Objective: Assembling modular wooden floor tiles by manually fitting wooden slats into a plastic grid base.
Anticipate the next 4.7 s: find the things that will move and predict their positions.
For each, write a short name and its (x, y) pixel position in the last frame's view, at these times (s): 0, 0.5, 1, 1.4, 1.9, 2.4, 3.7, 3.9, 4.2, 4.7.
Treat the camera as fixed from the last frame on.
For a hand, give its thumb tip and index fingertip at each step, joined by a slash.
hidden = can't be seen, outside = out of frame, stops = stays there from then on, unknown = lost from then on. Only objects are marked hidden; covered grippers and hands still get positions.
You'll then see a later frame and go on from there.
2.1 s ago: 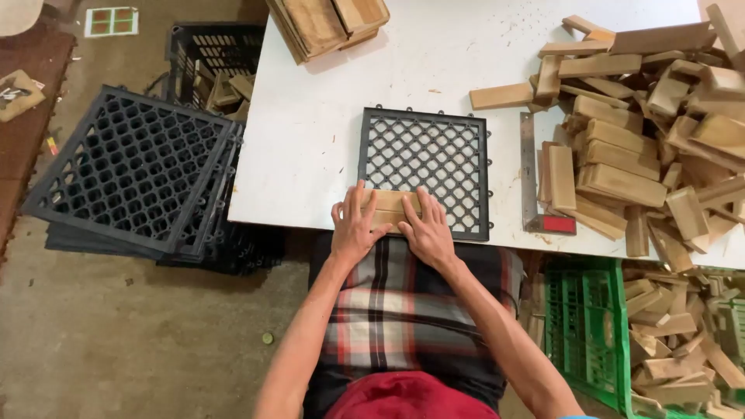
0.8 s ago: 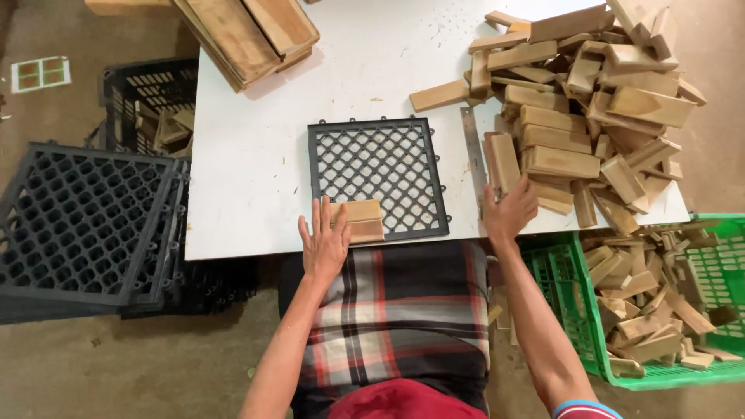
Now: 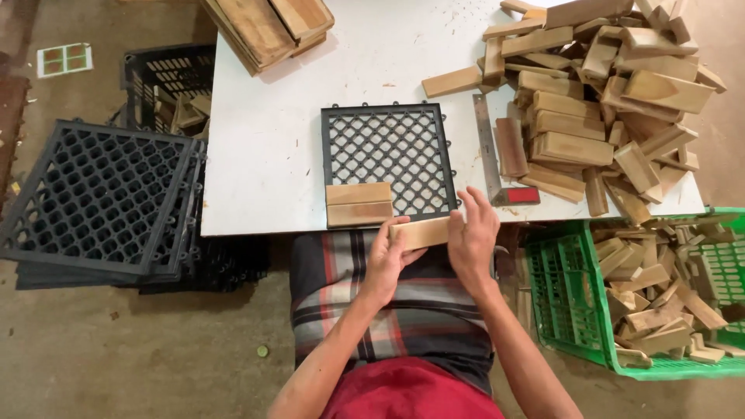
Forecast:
light wooden slat: (421, 233) (399, 252) (403, 261) (372, 228) (353, 175) stops
reddish-brown wooden slat: (511, 147) (511, 147) (511, 147) (511, 147) (511, 147) (511, 147) (424, 189) (411, 197) (409, 221) (399, 248)
left hand: (402, 230)/(407, 217) (375, 259)/(381, 243) (380, 270)/(383, 267) (343, 222)/(347, 226) (328, 187)/(328, 182) (341, 187)/(330, 170) (388, 190)/(393, 174) (375, 206)/(382, 192) (401, 234)/(390, 234) (385, 205)/(398, 233)
right hand: (457, 212)/(461, 192) (459, 255)/(450, 214) (435, 249)/(447, 257) (405, 215)/(401, 213) (371, 178)/(377, 162) (360, 197)/(368, 169) (447, 205)/(459, 171) (439, 201)/(452, 169) (430, 199)/(429, 178) (393, 217)/(378, 205)

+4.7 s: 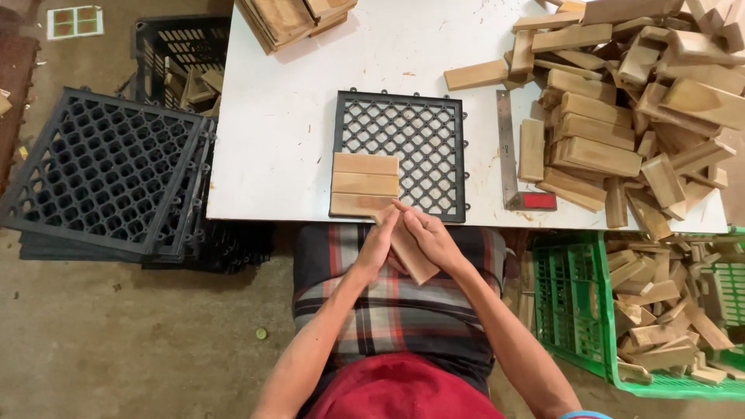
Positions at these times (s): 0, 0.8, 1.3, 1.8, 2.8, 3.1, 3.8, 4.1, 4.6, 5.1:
reddish-brown wooden slat: (409, 246) (384, 214) (374, 148) (367, 145) stops
pale wooden slat: (532, 150) (532, 150) (532, 150) (532, 150) (536, 146) (538, 137) (515, 148) (483, 159) (430, 177) (390, 175)
left hand: (398, 200)/(408, 230) (369, 198)/(379, 194) (344, 146)/(336, 137) (340, 142)/(334, 134) (406, 153)/(395, 146) (529, 168)/(529, 152) (500, 136)/(481, 127) (462, 158)/(446, 139) (398, 181)/(392, 176) (400, 189)/(384, 179)
right hand: (405, 214)/(390, 200) (403, 234)/(415, 212) (398, 153)/(406, 140) (390, 148)/(398, 136) (517, 162)/(544, 154) (520, 165)/(534, 150) (512, 165)/(543, 151) (493, 169)/(527, 145) (473, 158)/(465, 146) (392, 182)/(397, 153)

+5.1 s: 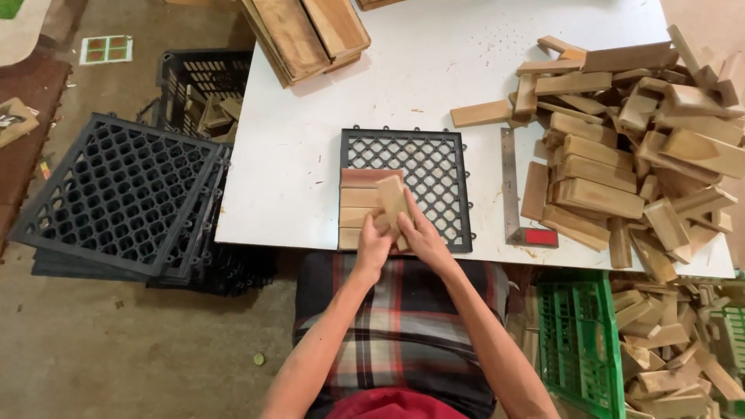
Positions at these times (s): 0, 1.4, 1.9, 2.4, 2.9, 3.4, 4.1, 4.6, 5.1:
pale wooden slat: (396, 209) (371, 160) stops
tan wooden slat: (605, 199) (605, 199) (605, 199) (605, 199) (603, 200) (552, 193) (463, 244) (427, 211) (422, 229)
left hand: (405, 223)/(390, 212) (338, 163)/(338, 168) (337, 168)/(345, 163) (392, 174)/(385, 156) (581, 204)/(560, 184) (536, 181)/(519, 183) (473, 229)/(473, 242) (424, 203)/(428, 193) (426, 208)/(424, 221)
right hand: (398, 216)/(404, 188) (391, 170)/(400, 152) (392, 171)/(400, 158) (407, 182)/(414, 162) (625, 206)/(654, 211) (575, 206)/(603, 200) (454, 213)/(463, 201) (442, 221)/(443, 207) (442, 213)/(441, 197)

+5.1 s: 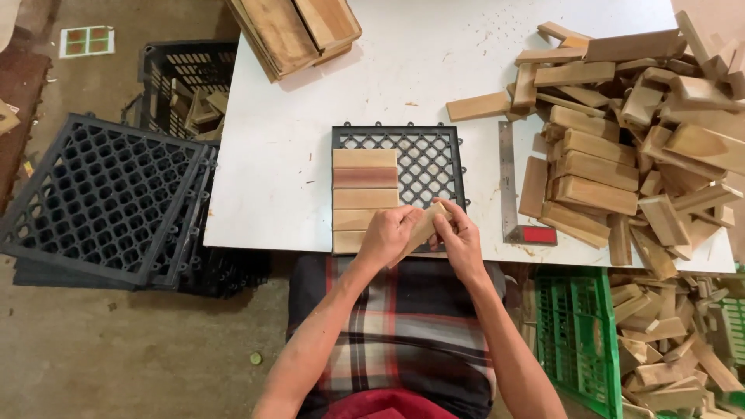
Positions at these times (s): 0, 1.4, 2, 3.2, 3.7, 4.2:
tan wooden slat: (418, 233) (382, 186) (367, 140) stops
honey-brown wooden slat: (600, 196) (600, 196) (600, 196) (599, 200) (559, 216) (502, 230)
left hand: (421, 211)/(419, 224) (351, 185)/(345, 174) (343, 153)/(340, 144) (554, 217)/(549, 192) (535, 211)/(516, 200) (463, 216)/(460, 218)
right hand: (438, 215)/(437, 199) (408, 198)/(417, 173) (391, 148)/(399, 134) (611, 207)/(640, 212) (587, 226)/(597, 229) (543, 237)/(550, 232)

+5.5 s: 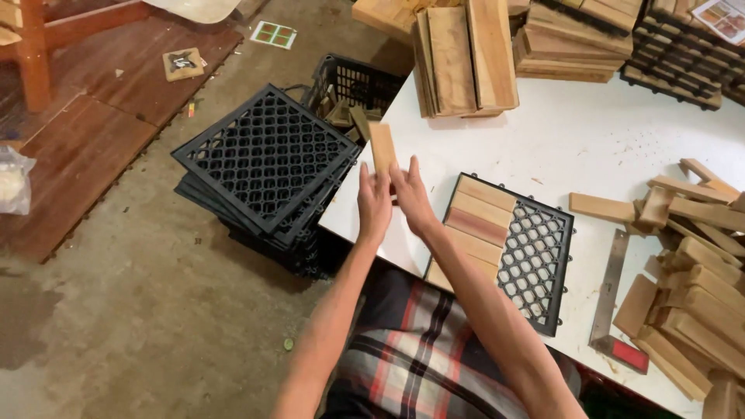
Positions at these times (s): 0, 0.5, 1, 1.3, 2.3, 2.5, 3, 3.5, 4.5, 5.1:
light brown wooden slat: (695, 328) (695, 328) (697, 335) (695, 337) (587, 302) (567, 308) (521, 302) (524, 307) stops
left hand: (391, 203)/(385, 198) (512, 277)/(513, 267) (693, 353)/(687, 315) (689, 340)/(680, 317) (610, 304)/(591, 295) (571, 278)/(560, 287) (506, 286)/(505, 276) (504, 318)/(510, 289) (502, 317)/(512, 293) (626, 360)/(639, 324)
right hand: (388, 158)/(411, 154) (532, 283)/(528, 287) (731, 348)/outside (733, 363)/(741, 374) (593, 333)/(610, 319) (599, 327)/(601, 318) (551, 317)/(559, 312) (553, 319)/(565, 315) (659, 357)/(701, 357) (654, 364)/(701, 363)

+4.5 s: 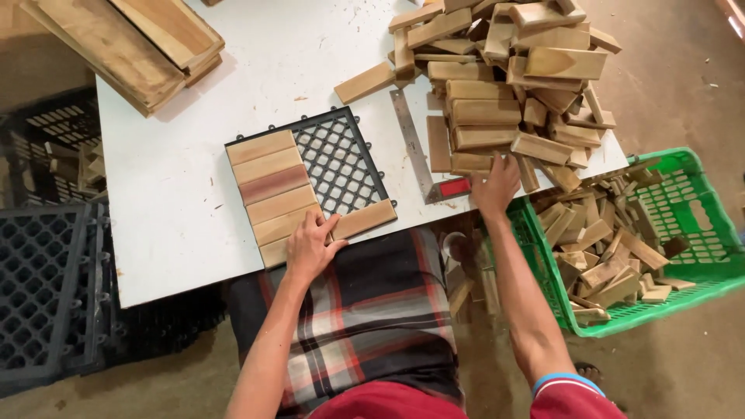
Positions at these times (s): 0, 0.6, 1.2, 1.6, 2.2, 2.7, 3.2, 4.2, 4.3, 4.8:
yellowish grained wooden slat: (480, 164) (471, 169) (466, 172) (421, 219) (378, 198) (363, 199) (347, 194) (352, 197) stops
left hand: (346, 246)/(339, 220) (450, 200)/(440, 165) (446, 176)/(427, 159) (420, 183)/(422, 183) (345, 202)/(345, 195) (328, 209)/(327, 203) (316, 205)/(311, 196) (317, 208)/(321, 202) (324, 210)/(325, 205) (352, 217)/(338, 202)
right hand: (476, 174)/(496, 153) (473, 184)/(498, 158) (486, 175)/(500, 157) (430, 189)/(436, 167) (417, 180)/(415, 175) (408, 183)/(400, 178) (388, 186)/(378, 175) (375, 196)/(382, 179) (375, 197)/(383, 178) (453, 172)/(470, 157)

